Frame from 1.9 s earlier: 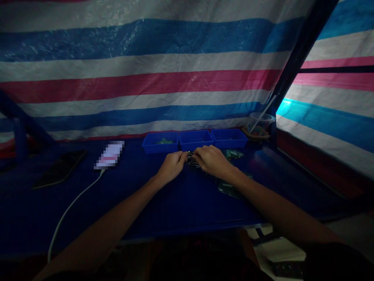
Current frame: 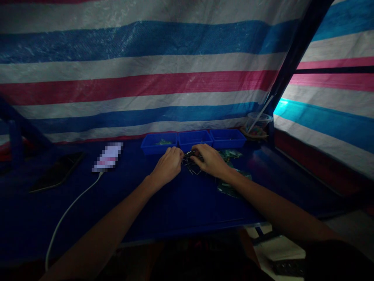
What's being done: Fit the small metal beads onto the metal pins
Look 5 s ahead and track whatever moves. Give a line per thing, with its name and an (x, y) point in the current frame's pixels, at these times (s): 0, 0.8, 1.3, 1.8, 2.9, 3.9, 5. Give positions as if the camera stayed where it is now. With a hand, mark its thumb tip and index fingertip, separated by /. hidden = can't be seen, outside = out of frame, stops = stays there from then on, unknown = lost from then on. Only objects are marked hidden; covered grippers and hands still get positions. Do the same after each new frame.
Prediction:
thin metal pin: (187, 154) (229, 122) hidden hidden hidden hidden hidden
left hand: (181, 155)/(182, 159) (187, 165)/(185, 165) (187, 157)/(185, 166) (187, 153)/(186, 163) (187, 161)/(190, 157) (186, 160)/(185, 163) (193, 171)/(191, 170)
right hand: (192, 158)/(191, 153) (230, 124)/(228, 125) (204, 149)/(203, 145) (198, 156)/(198, 157) (193, 162)/(193, 161) (213, 137)/(213, 132) (223, 129)/(227, 126)

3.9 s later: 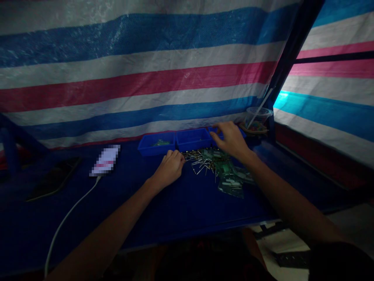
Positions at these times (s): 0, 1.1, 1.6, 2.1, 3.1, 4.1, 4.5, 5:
thin metal pin: hidden hidden hidden (188, 203) (222, 114) hidden hidden hidden
thin metal pin: hidden hidden hidden hidden hidden (189, 159) (194, 148) hidden
left hand: (184, 160)/(183, 163) (192, 171)/(190, 170) (187, 158)/(187, 156) (185, 205)/(189, 194) (180, 168)/(185, 168) (185, 159)/(187, 155) (188, 161)/(191, 158) (203, 174)/(202, 175)
right hand: (211, 135)/(211, 129) (221, 126)/(226, 122) (193, 160)/(193, 160) (194, 158)/(193, 156) (223, 121)/(222, 125) (195, 162)/(193, 160) (201, 144)/(203, 148) (223, 130)/(225, 128)

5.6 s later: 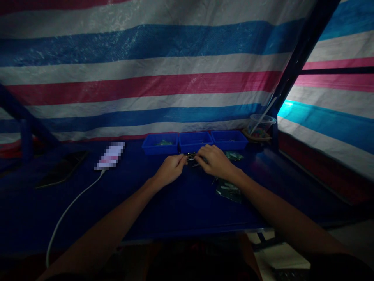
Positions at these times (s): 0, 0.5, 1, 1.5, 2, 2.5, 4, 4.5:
small green plastic bag: (224, 171) (224, 171) (224, 171) (224, 171) (224, 171) hidden hidden (197, 150)
thin metal pin: (191, 158) (236, 129) hidden hidden hidden hidden hidden hidden
thin metal pin: hidden (171, 162) (174, 158) (188, 158) (226, 125) hidden hidden hidden
left hand: (186, 157)/(186, 166) (168, 159)/(169, 160) (170, 155)/(167, 162) (184, 152)/(181, 164) (190, 164)/(190, 167) (186, 162)/(187, 164) (223, 173)/(220, 169) (190, 146)/(192, 145)
right hand: (195, 158)/(198, 161) (235, 129)/(239, 127) (190, 163)/(190, 154) (190, 162)/(193, 162) (227, 130)/(228, 132) (212, 170)/(210, 172) (215, 142)/(213, 141) (202, 146)/(204, 146)

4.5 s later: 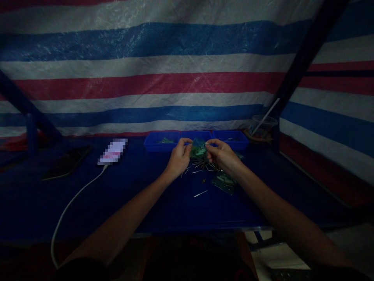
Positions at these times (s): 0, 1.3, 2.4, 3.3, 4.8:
small green plastic bag: (198, 149) (165, 140) hidden hidden hidden
small green plastic bag: (213, 157) (213, 157) (208, 144) (207, 112) hidden
small green plastic bag: (224, 183) (224, 183) (224, 183) (224, 183) (193, 147)
left hand: (191, 145)/(193, 143) (191, 155)/(187, 147) (199, 152)/(202, 151) (217, 177)/(217, 166) (194, 150)/(198, 144)
right hand: (203, 145)/(205, 145) (230, 130)/(227, 138) (206, 146)/(206, 144) (205, 118)/(203, 113) (201, 145)/(198, 150)

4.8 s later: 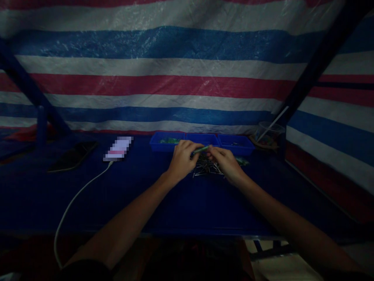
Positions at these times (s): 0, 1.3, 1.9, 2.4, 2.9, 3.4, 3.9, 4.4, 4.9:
small green plastic bag: hidden (228, 162) (200, 154) (204, 157) (197, 146) (175, 142) hidden hidden hidden
small green plastic bag: hidden hidden (244, 161) (244, 161) (244, 161) (238, 162) (213, 151) (206, 164) (211, 153)
left hand: (201, 152)/(204, 147) (194, 158)/(195, 165) (200, 151)/(203, 156) (208, 158)/(203, 157) (191, 142)/(192, 141) (176, 142)/(174, 139) (210, 166)/(209, 166) (207, 153)/(203, 159) (200, 145)/(204, 157)
right hand: (209, 148)/(204, 152) (225, 163)/(224, 162) (211, 161)/(207, 161) (210, 160)/(202, 155) (212, 164)/(206, 157) (241, 163)/(241, 161) (221, 158)/(216, 156) (205, 172)/(202, 170) (221, 157)/(212, 150)

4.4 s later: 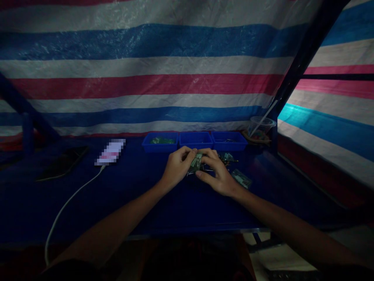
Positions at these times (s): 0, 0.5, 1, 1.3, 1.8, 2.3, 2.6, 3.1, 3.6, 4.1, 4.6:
small green plastic bag: (196, 162) (201, 151) (198, 156) (209, 112) hidden hidden hidden hidden hidden hidden hidden
small green plastic bag: (228, 158) (228, 158) (228, 158) (228, 158) (228, 158) (224, 151) (207, 150) (202, 150) (175, 111) hidden hidden
small green plastic bag: (241, 179) (241, 179) (241, 179) (241, 179) (241, 179) (241, 179) (241, 179) (241, 179) (240, 180) (239, 180) (226, 148)
left hand: (198, 151)/(195, 157) (191, 144)/(196, 155) (197, 161)/(202, 154) (198, 168)/(212, 161) (194, 169)/(208, 167) (195, 175)/(209, 169) (203, 156)/(209, 163) (200, 165)/(206, 150) (209, 183)/(213, 165) (208, 185)/(212, 174) (206, 162)/(210, 173)
right hand: (196, 170)/(194, 168) (212, 154)/(203, 147) (202, 152)/(199, 157) (212, 121)/(208, 111) (227, 145)/(226, 144) (226, 153)/(228, 142) (216, 153)/(212, 145) (204, 154)/(201, 157) (185, 122)/(180, 112) (236, 173)/(236, 166) (229, 149)/(231, 150)

